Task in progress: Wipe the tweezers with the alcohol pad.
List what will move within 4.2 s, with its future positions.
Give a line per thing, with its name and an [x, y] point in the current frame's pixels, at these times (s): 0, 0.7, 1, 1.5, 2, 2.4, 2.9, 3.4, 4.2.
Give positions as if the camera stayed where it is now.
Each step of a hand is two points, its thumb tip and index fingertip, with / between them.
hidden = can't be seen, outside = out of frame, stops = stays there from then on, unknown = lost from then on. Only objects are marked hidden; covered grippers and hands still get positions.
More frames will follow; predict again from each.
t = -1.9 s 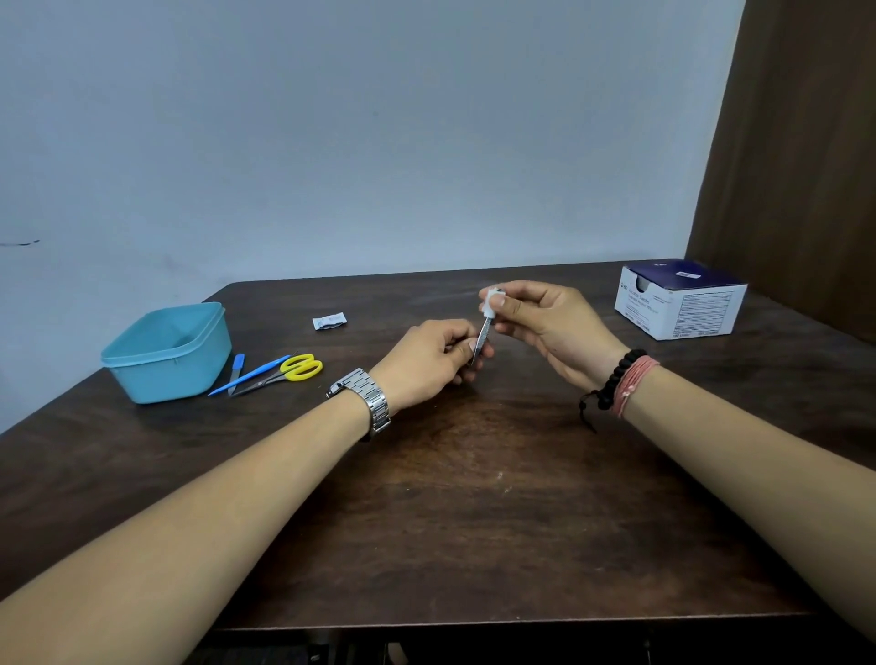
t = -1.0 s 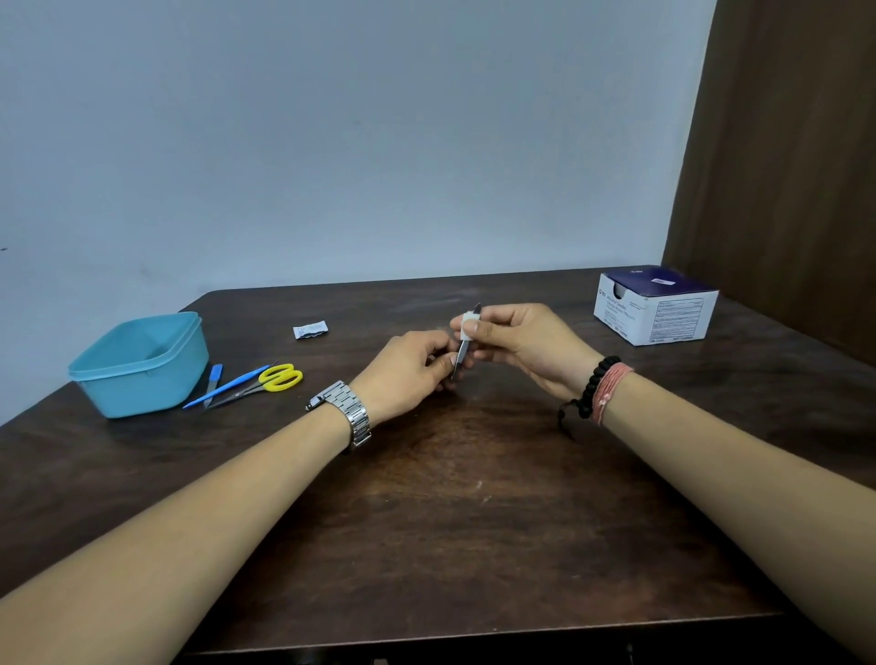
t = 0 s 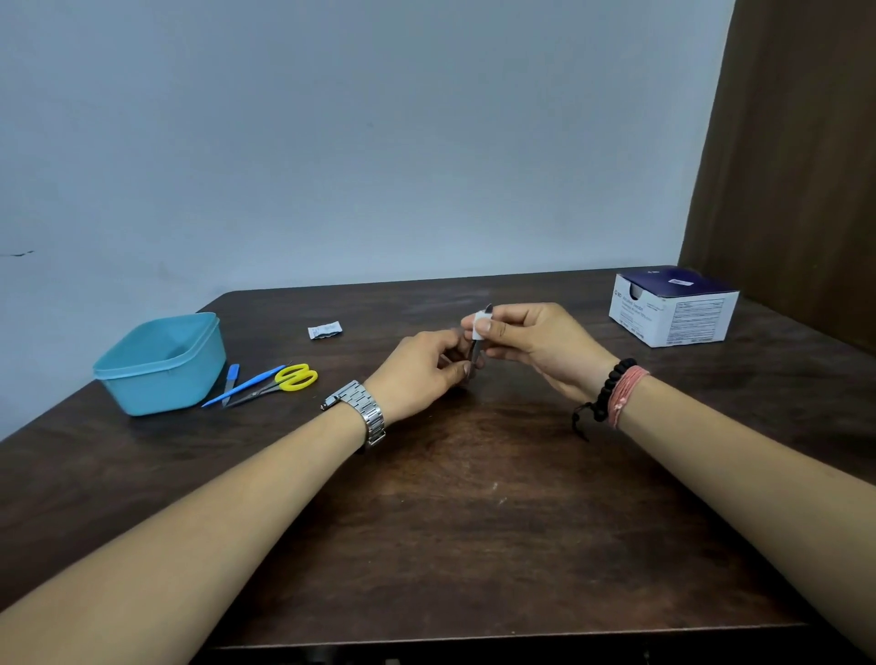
metal tweezers: [478, 339] [479, 342] [479, 342] [479, 341] [476, 332] [469, 344] [459, 323] stops
white alcohol pad: [480, 325] [484, 323] [484, 323] [489, 313] [476, 332] [469, 347] stops
left hand: [468, 363]/[482, 363] [471, 365]/[478, 364] [471, 366]/[481, 365] [474, 361]/[472, 332] [470, 353]/[467, 313] [470, 320]/[475, 315] [451, 304]/[445, 303] [446, 309]/[440, 312] [445, 299]/[441, 304]
right hand: [476, 325]/[464, 324] [478, 323]/[467, 321] [477, 323]/[467, 321] [484, 315]/[472, 312] [472, 331]/[462, 329] [461, 344]/[454, 346] [460, 351]/[459, 358] [459, 348]/[461, 358] [470, 347]/[463, 343]

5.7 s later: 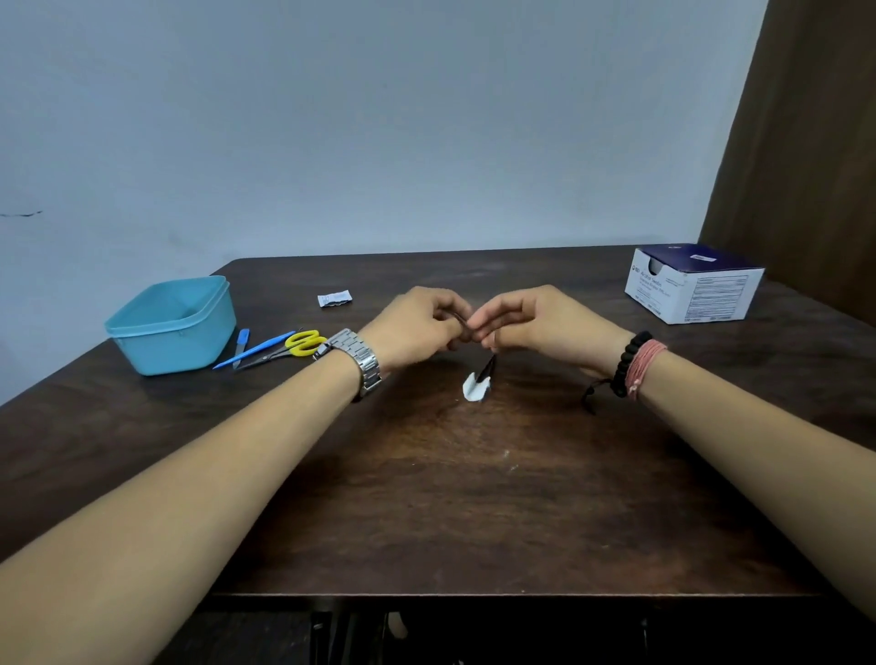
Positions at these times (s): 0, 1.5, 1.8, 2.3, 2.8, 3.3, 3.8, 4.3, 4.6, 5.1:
metal tweezers: [489, 362] [466, 320] [487, 308] [489, 305] [486, 305] [480, 299] [476, 295] [477, 295] [481, 300] [487, 304]
white alcohol pad: [475, 388] [472, 317] [483, 307] [472, 290] [470, 297] [468, 295] [473, 307] [476, 301] [481, 307] [483, 307]
left hand: [461, 326]/[476, 324] [449, 304]/[472, 299] [492, 319]/[493, 300] [471, 297]/[468, 285] [473, 302]/[472, 297] [471, 294]/[471, 293] [476, 308]/[479, 305] [476, 285]/[480, 287] [482, 294]/[487, 292] [485, 291]/[491, 284]
right hand: [493, 345]/[472, 330] [482, 326]/[482, 329] [489, 312]/[484, 320] [490, 304]/[479, 309] [487, 306]/[489, 305] [486, 309]/[490, 303] [486, 311]/[490, 299] [485, 309]/[485, 306] [488, 300]/[490, 300] [490, 309]/[475, 313]

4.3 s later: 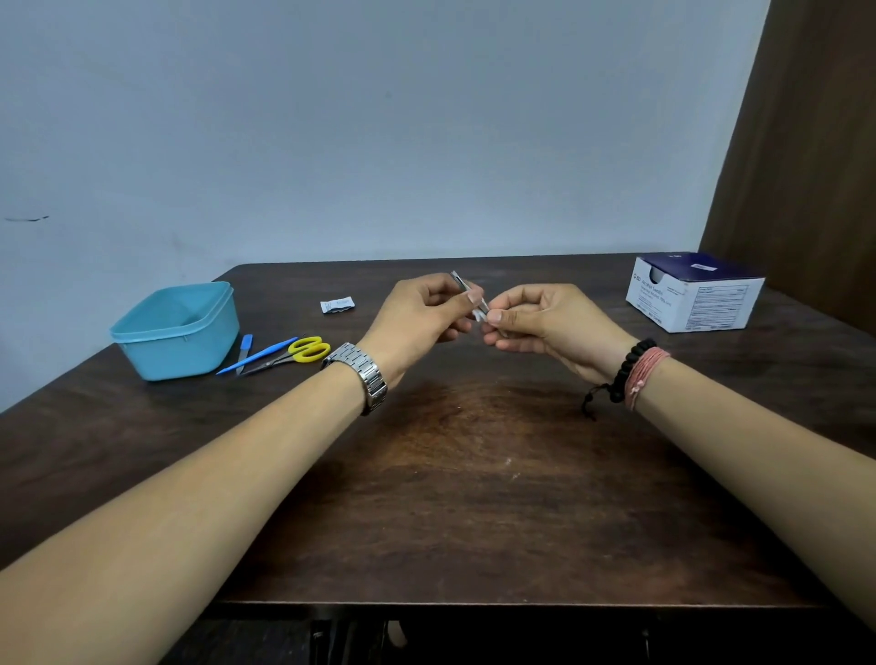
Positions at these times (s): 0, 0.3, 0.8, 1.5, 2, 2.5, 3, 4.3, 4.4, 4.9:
metal tweezers: [479, 303] [483, 308] [489, 313] [489, 316] [486, 316] [491, 322] [486, 300] [496, 306] [494, 308] [477, 316]
white alcohol pad: [478, 308] [483, 315] [485, 315] [486, 305] [486, 302] [511, 270] [496, 300] [504, 290] [501, 304] [495, 310]
left hand: [478, 293]/[482, 295] [485, 302]/[489, 300] [487, 299]/[493, 292] [488, 301]/[499, 288] [497, 341]/[501, 331] [488, 347]/[502, 346] [484, 330]/[497, 348] [487, 329]/[493, 357] [483, 329]/[487, 357] [455, 319]/[460, 312]
right hand: [487, 316]/[487, 314] [490, 308]/[492, 308] [492, 317]/[477, 321] [488, 312]/[476, 311] [485, 304]/[489, 301] [511, 269]/[519, 270] [494, 303]/[499, 299] [505, 291]/[493, 288] [500, 305]/[487, 298] [514, 301]/[492, 294]

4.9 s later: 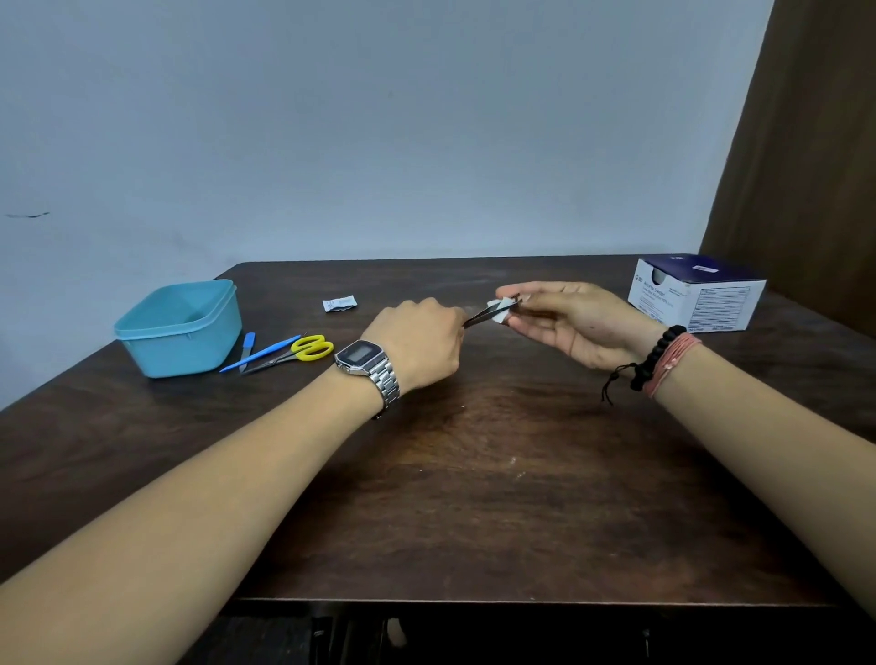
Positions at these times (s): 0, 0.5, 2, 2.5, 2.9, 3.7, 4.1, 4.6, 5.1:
metal tweezers: [482, 315] [486, 327] [490, 341] [482, 303] [471, 309] [477, 309] [492, 297] [508, 283] [506, 282]
white alcohol pad: [500, 310] [507, 323] [509, 344] [526, 311] [496, 311] [488, 311] [488, 302] [498, 293] [513, 270]
left hand: [460, 318]/[465, 312] [456, 329]/[456, 326] [470, 331]/[474, 334] [450, 289]/[459, 291] [467, 300]/[475, 296] [467, 297]/[471, 297] [466, 301]/[471, 304] [489, 307]/[493, 318] [486, 297]/[481, 305]
right hand: [519, 301]/[497, 294] [511, 335]/[495, 306] [501, 332]/[501, 330] [522, 300]/[523, 301] [504, 308]/[490, 300] [494, 317]/[482, 303] [494, 328]/[482, 294] [494, 301]/[494, 289] [512, 281]/[512, 264]

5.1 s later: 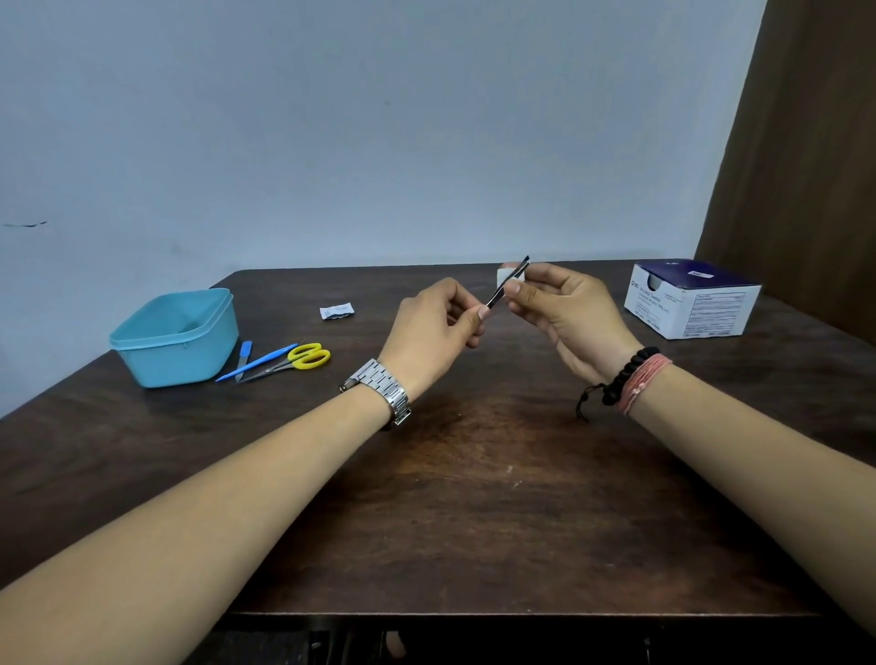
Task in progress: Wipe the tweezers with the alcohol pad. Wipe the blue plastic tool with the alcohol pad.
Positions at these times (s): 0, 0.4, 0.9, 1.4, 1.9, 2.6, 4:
metal tweezers: [501, 289] [500, 286] [506, 291] [506, 290] [509, 291] [495, 290] [158, 326]
white alcohol pad: [508, 277] [507, 283] [494, 306] [498, 303] [519, 276] [548, 264] [486, 305]
left hand: [481, 304]/[476, 312] [482, 303]/[476, 312] [488, 311]/[479, 316] [490, 313]/[481, 320] [497, 320]/[499, 329] [475, 313]/[478, 322] [143, 325]/[112, 331]
right hand: [507, 288]/[507, 271] [509, 290]/[502, 280] [490, 304]/[486, 310] [497, 297]/[488, 301] [520, 271]/[507, 272] [546, 264]/[540, 261] [491, 296]/[488, 298]

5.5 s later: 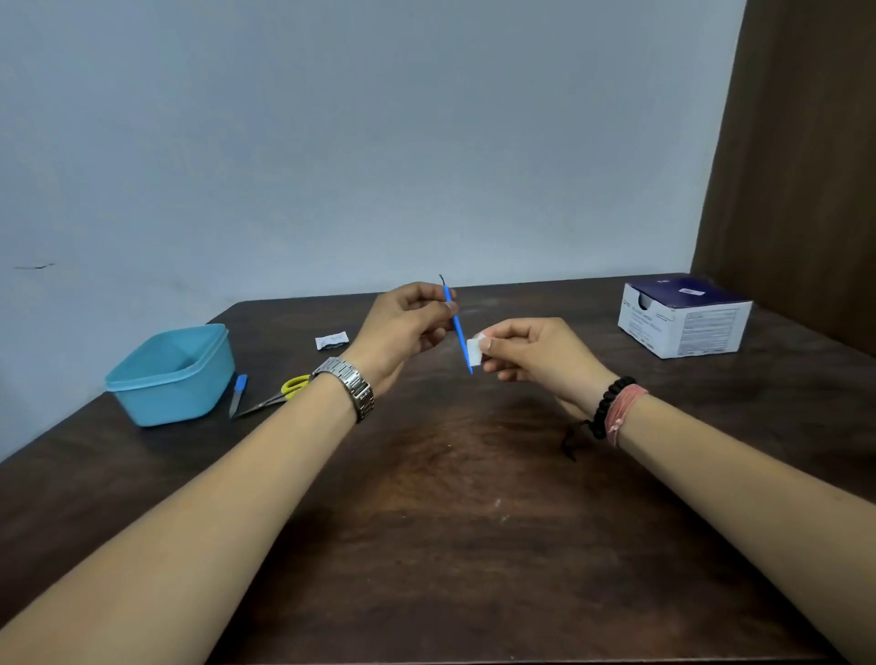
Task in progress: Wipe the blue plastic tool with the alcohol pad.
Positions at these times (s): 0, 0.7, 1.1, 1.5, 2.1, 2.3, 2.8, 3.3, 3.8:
white alcohol pad: [475, 350] [471, 356] [476, 353] [478, 356] [489, 351] [487, 340] [487, 320] [509, 296] [504, 304]
long blue plastic tool: [457, 325] [453, 324] [472, 336] [466, 333] [477, 340] [477, 334] [470, 322] [503, 313] [517, 289]
left hand: [455, 310]/[456, 303] [450, 303]/[439, 303] [469, 318]/[464, 312] [459, 316]/[453, 303] [471, 322]/[459, 313] [467, 320]/[458, 313] [460, 319]/[453, 321] [489, 337]/[495, 341] [493, 338]/[503, 358]
right hand: [481, 344]/[475, 343] [471, 354]/[468, 352] [475, 350]/[475, 347] [475, 352]/[473, 348] [481, 340]/[480, 335] [486, 322]/[486, 334] [483, 334]/[480, 315] [508, 297]/[511, 290] [504, 299]/[499, 300]

